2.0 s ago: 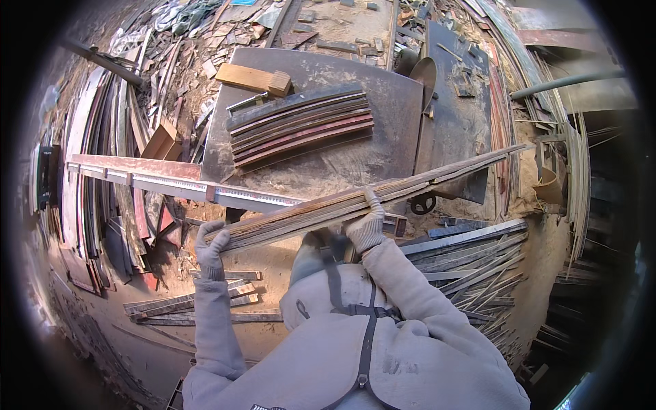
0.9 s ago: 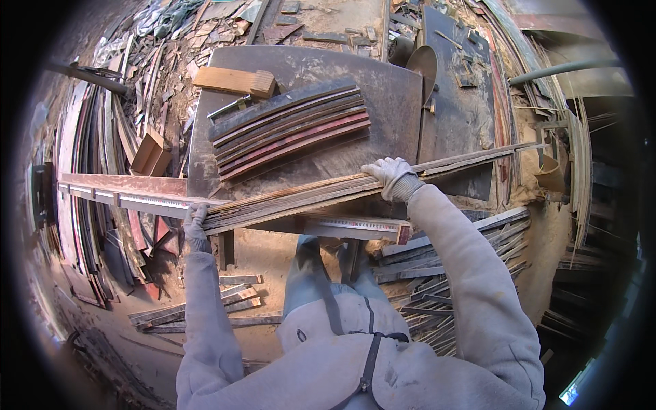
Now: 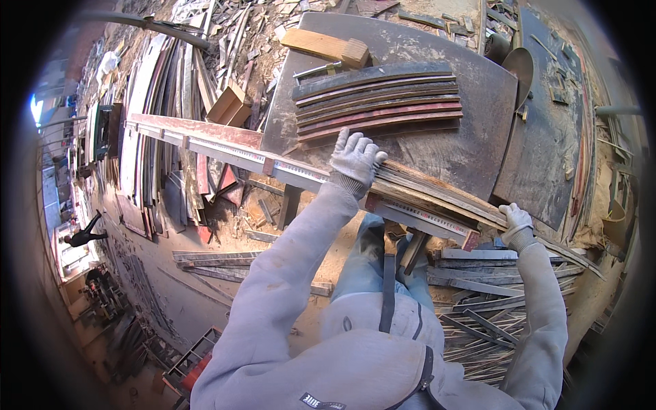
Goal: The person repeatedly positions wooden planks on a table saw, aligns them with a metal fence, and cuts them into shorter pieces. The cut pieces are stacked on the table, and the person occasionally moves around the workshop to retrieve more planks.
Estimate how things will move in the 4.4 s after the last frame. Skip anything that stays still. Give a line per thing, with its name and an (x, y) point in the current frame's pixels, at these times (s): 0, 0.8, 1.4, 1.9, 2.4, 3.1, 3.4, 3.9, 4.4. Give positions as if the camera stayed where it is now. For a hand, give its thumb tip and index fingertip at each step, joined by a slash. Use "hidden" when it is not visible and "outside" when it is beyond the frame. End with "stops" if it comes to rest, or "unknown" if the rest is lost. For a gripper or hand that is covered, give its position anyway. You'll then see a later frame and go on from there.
bundle of long wooden planks: (461, 203) (469, 205) (467, 214) (475, 210) (499, 151) (511, 112) (513, 108) (516, 102) (561, 149)
sliding saw table with ruler fence: (395, 118) (395, 118) (395, 118) (428, 113) (442, 53) (446, 22) (446, 20) (443, 16) (438, 15)
left hand: (381, 160)/(374, 151) (400, 179)/(395, 156) (409, 195)/(405, 169) (391, 177)/(388, 159) (403, 104)/(398, 93) (415, 60)/(411, 51) (420, 55)/(415, 46) (422, 47)/(417, 39) (424, 44)/(417, 37)
right hand: (504, 233)/(501, 210) (496, 227)/(498, 206) (492, 241)/(496, 221) (481, 219)/(481, 208) (523, 184)/(536, 158) (540, 138)/(541, 121) (543, 135)/(543, 118) (542, 127)/(542, 115) (548, 140)/(549, 130)

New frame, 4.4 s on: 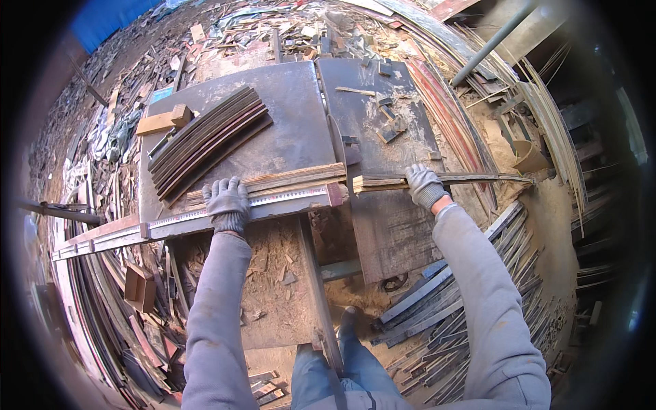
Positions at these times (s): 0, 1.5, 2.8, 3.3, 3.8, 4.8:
bundle of long wooden planks: (430, 180) (412, 271) (380, 348) (374, 347) (342, 348) (337, 351)
sliding saw table with ruler fence: (248, 138) (271, 302) stops
stack of cut planks: (207, 140) (237, 332) (235, 313) stops
bundle of short planks: (269, 181) (216, 310) hidden hidden hidden hidden
left hand: (242, 187)/(236, 181) (282, 350)/(241, 322) (334, 396)/(306, 364) (307, 376)/(291, 356) (261, 349)/(264, 342) (277, 377)/(260, 360)
right hand: (413, 183)/(409, 173) (383, 296)/(378, 288) (438, 328)/(434, 318) (424, 332)/(420, 321) (421, 332)/(412, 311) (424, 334)/(414, 319)

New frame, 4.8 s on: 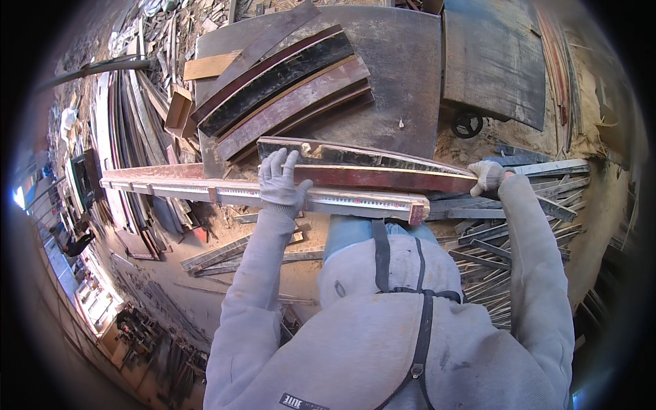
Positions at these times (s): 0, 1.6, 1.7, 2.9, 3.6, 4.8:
bundle of long wooden planks: (384, 170) (429, 175) (439, 165) (441, 14) (521, 48) (508, 111)
sliding saw table with ruler fence: (326, 97) (332, 86) (339, 73) outside outside (319, 89)
bundle of short planks: hidden hidden hidden hidden outside (345, 147)
left hand: (308, 184)/(297, 151) (342, 169)/(326, 151) (342, 159)/(326, 142) outside outside (332, 162)/(333, 133)
right hand: (475, 198)/(470, 178) (473, 183)/(471, 174) (475, 174)/(474, 165) (489, 36)/(489, 29) (495, 39)/(494, 32) (502, 127)/(496, 109)

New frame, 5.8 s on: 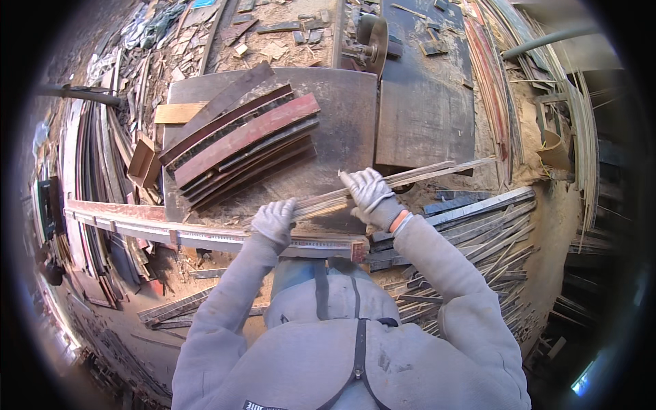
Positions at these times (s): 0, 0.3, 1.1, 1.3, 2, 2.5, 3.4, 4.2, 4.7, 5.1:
bundle of long wooden planks: (384, 184) (348, 199) (344, 228) (342, 230) (342, 226) (359, 176) (365, 75) (436, 91) hidden hidden
sliding saw table with ruler fence: (275, 152) (275, 152) (275, 152) (275, 152) (280, 147) (286, 101) (299, 20) (313, 10) (303, 36) (286, 85)
dark weathered plank: hidden hidden hidden hidden hidden hidden hidden hidden (425, 125) (434, 174)
left hand: (295, 227)/(297, 201) (260, 226)/(267, 208) (275, 235)/(278, 215) (268, 239)/(271, 218) (277, 251)/(269, 213) (270, 200)/(268, 158) (271, 95)/(278, 50) (272, 80)/(278, 40) (271, 127)/(271, 80) (265, 153)/(261, 144)
right hand: (360, 204)/(354, 177) (414, 191)/(411, 183) (423, 233)/(420, 224) (417, 235)/(414, 226) (403, 231)/(402, 223) (415, 184)/(413, 174) (429, 95)/(429, 87) (423, 87)/(426, 78) (440, 148)/(442, 146) (440, 173)/(429, 180)

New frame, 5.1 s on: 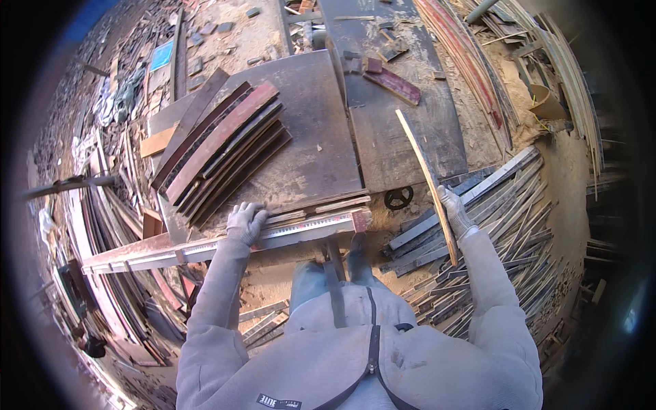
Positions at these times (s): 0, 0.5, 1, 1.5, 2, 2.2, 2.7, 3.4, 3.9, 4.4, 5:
sliding saw table with ruler fence: (261, 149) (269, 215) (269, 215) (269, 215) (269, 215) (269, 215) (269, 215) (278, 200) (271, 171) (256, 95) (255, 55)
stack of cut planks: (220, 147) (238, 198) (237, 205) stops
bundle of short planks: (220, 141) (245, 191) (238, 197) stops
notched gray plank: (302, 209) (307, 273) (308, 254) (332, 236) (280, 219) (248, 217) (238, 160) stops
dark weathered plank: (430, 187) (428, 230) (431, 226) (435, 225) (439, 242) (434, 236) (436, 241) (437, 241) (449, 196) (438, 135) (440, 138)
short reddish-brown plank: hidden hidden (306, 271) (306, 271) (312, 264) (315, 261) (320, 254) (354, 243) (351, 222) (337, 140) (311, 95)
left hand: (264, 217)/(258, 207) (219, 223)/(209, 217) (275, 262)/(272, 256) (294, 241)/(293, 236) (240, 258)/(228, 241) (225, 267)/(205, 257) (288, 258)/(282, 259) (346, 280)/(328, 245) (335, 252)/(324, 220) (315, 175)/(306, 139) (306, 124)/(298, 94)
right hand: (436, 186)/(428, 191) (443, 231)/(430, 237) (435, 224)/(433, 221) (441, 227)/(440, 222) (445, 237)/(443, 237) (444, 237)/(441, 236) (441, 242)/(439, 241) (440, 251)/(441, 244) (431, 211)/(454, 202) (418, 140)/(433, 127) (407, 109)/(416, 93)

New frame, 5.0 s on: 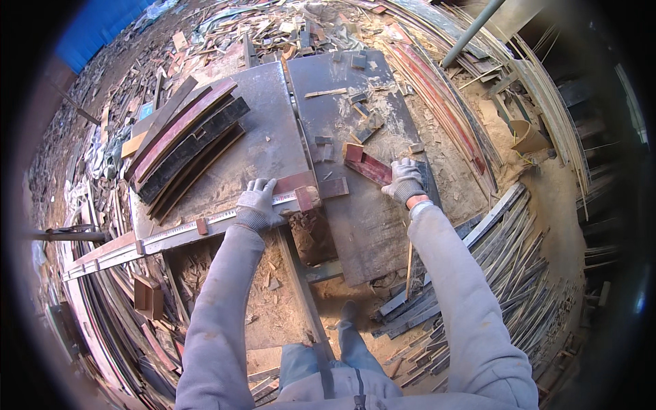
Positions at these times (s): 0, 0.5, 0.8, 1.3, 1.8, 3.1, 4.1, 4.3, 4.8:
sliding saw table with ruler fence: (228, 143) (229, 173) (233, 202) (241, 232) (241, 239) (248, 248) (224, 141) (218, 154) (237, 201)
short reddish-brown plank: (287, 184) (297, 226) (310, 260) (322, 296) (319, 308) (227, 182) (227, 182) (227, 182) (267, 253)
short red plank: (372, 169) (352, 171) (398, 139) (376, 86) (360, 266) (329, 298) (289, 175) (287, 191) (268, 235)
left hand: (284, 213)/(274, 180) (296, 260)/(284, 224) (309, 295)/(295, 261) (327, 331)/(304, 296) (293, 293)/(292, 291) (323, 325)/(308, 286) (286, 208)/(279, 167) (296, 221)/(280, 181) (257, 251)/(259, 226)
right hand: (387, 186)/(395, 167) (370, 168)/(372, 163) (384, 152)/(394, 159) (398, 115)/(387, 128) (389, 249)/(388, 240) (349, 277)/(351, 271) (394, 313)/(397, 310) (390, 327)/(393, 324) (382, 316)/(384, 312)

